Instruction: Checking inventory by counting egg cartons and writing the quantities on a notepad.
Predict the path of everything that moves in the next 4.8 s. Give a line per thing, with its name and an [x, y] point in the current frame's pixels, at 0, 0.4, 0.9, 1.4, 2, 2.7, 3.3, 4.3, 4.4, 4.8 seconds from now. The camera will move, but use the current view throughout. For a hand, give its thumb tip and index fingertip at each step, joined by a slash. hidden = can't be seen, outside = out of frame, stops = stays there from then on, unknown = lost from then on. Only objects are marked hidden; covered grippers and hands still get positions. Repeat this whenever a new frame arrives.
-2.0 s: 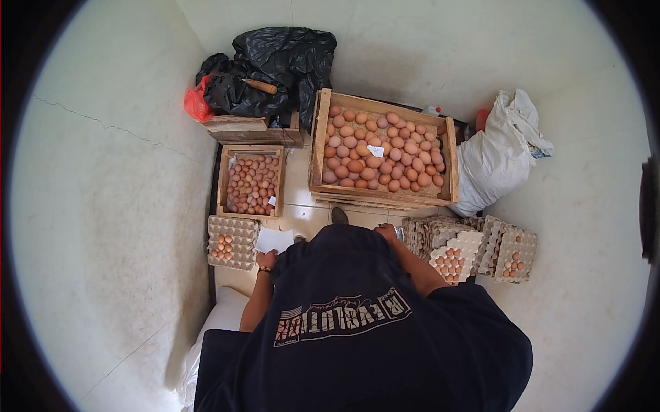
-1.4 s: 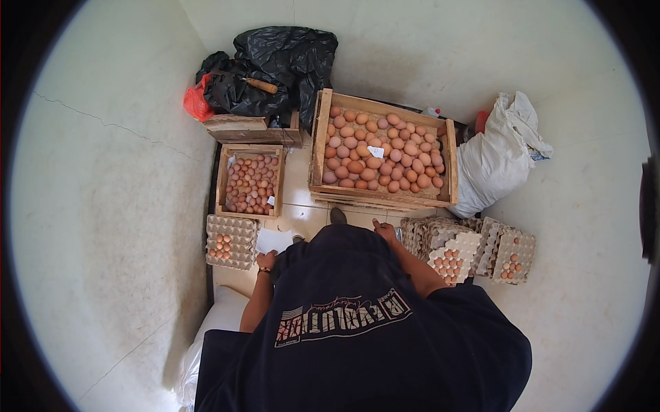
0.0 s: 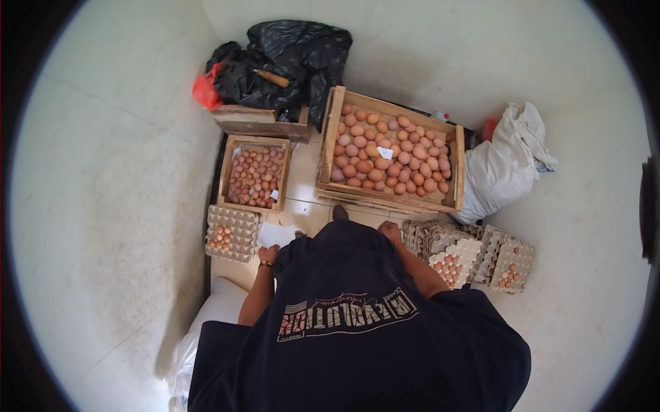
white paper notepad: [277, 236] [284, 233] [281, 235] [281, 233] [288, 255] [314, 273] [306, 285] [307, 271] [303, 270] [280, 238]
pen: hidden hidden hidden hidden hidden [284, 198] [282, 193] [299, 233] [301, 236] [337, 201]
left hand: [279, 248]/[272, 250] [283, 244]/[280, 242] [282, 246]/[278, 243] [283, 246]/[279, 243] [289, 263]/[285, 263] [309, 281]/[301, 281] [301, 293]/[296, 293] [299, 277]/[296, 279] [297, 275]/[295, 278] [278, 246]/[279, 247]
right hand: [382, 225]/[378, 229] [388, 225]/[385, 231] [385, 223]/[384, 231] [385, 224]/[383, 232] [356, 232]/[361, 227] [285, 201]/[282, 197] [284, 194]/[280, 189] [294, 226]/[296, 228] [298, 233]/[301, 234] [320, 202]/[316, 196]

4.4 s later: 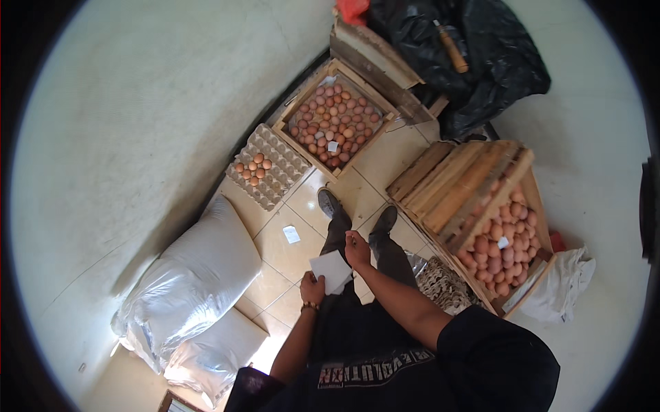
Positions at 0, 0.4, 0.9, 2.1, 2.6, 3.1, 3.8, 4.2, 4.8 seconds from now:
white paper notepad: [331, 271] [327, 226] [357, 214] [370, 223] stops
pen: [351, 236] [450, 287] [514, 284] [489, 246] [494, 251] [496, 251] [512, 257] stops
left hand: [322, 274]/[316, 274] [320, 234]/[319, 232] [351, 223]/[348, 215] [366, 235]/[359, 230] [363, 232]/[360, 228] stops
right hand: [351, 231]/[351, 231] [436, 280]/[436, 269] [503, 281]/[498, 281] [477, 256]/[472, 261] [486, 257]/[479, 265] [488, 256]/[481, 265] [507, 261]/[500, 251] stops

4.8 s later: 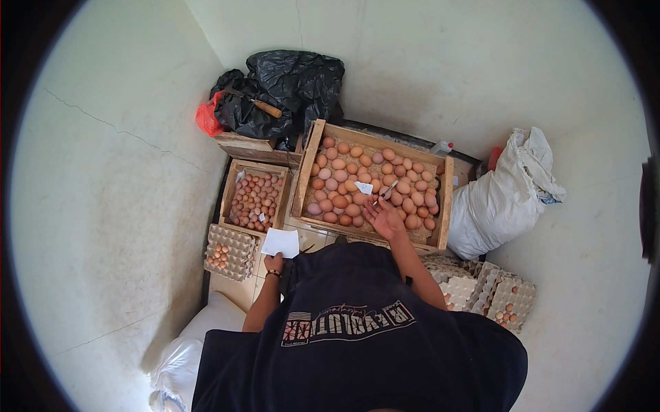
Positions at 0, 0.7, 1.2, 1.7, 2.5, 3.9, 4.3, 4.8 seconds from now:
white paper notepad: [282, 243] [281, 243] [274, 240] [264, 247] [266, 256] stops
pen: [385, 193] [389, 184] [393, 177] [383, 186] [378, 191] stops
left hand: [279, 252]/[277, 249] [280, 252]/[279, 251] [272, 250]/[270, 246] [264, 257]/[261, 254] [269, 266]/[267, 264] stops
right hand: [380, 199]/[376, 198] [384, 189]/[380, 189] [389, 183]/[387, 183] [381, 191]/[377, 190] [376, 197]/[371, 197] [377, 196]/[373, 196] [377, 196]/[373, 196] [373, 197]/[367, 196]

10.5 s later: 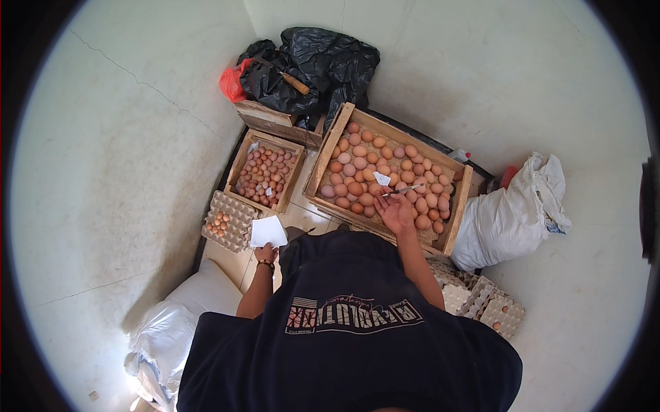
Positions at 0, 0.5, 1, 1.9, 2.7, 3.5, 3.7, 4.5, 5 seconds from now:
white paper notepad: [268, 232] [268, 232] [268, 231] [268, 231] [252, 246] [241, 239] [238, 236] [247, 235] [247, 232]
pen: [402, 191] [402, 189] [402, 190] [400, 190] [392, 196] [388, 195] stops
left hand: [270, 243]/[268, 242] [270, 243]/[268, 241] [269, 243]/[267, 241] [269, 242]/[267, 241] [251, 256]/[250, 254] [241, 249]/[243, 249] [239, 247]/[240, 246] [246, 246]/[247, 248] [246, 244]/[247, 244]
right hand: [393, 196]/[386, 189] [394, 195]/[388, 192] [394, 195]/[388, 192] [393, 196]/[388, 193] [384, 202]/[381, 200] [381, 199]/[382, 197] stops

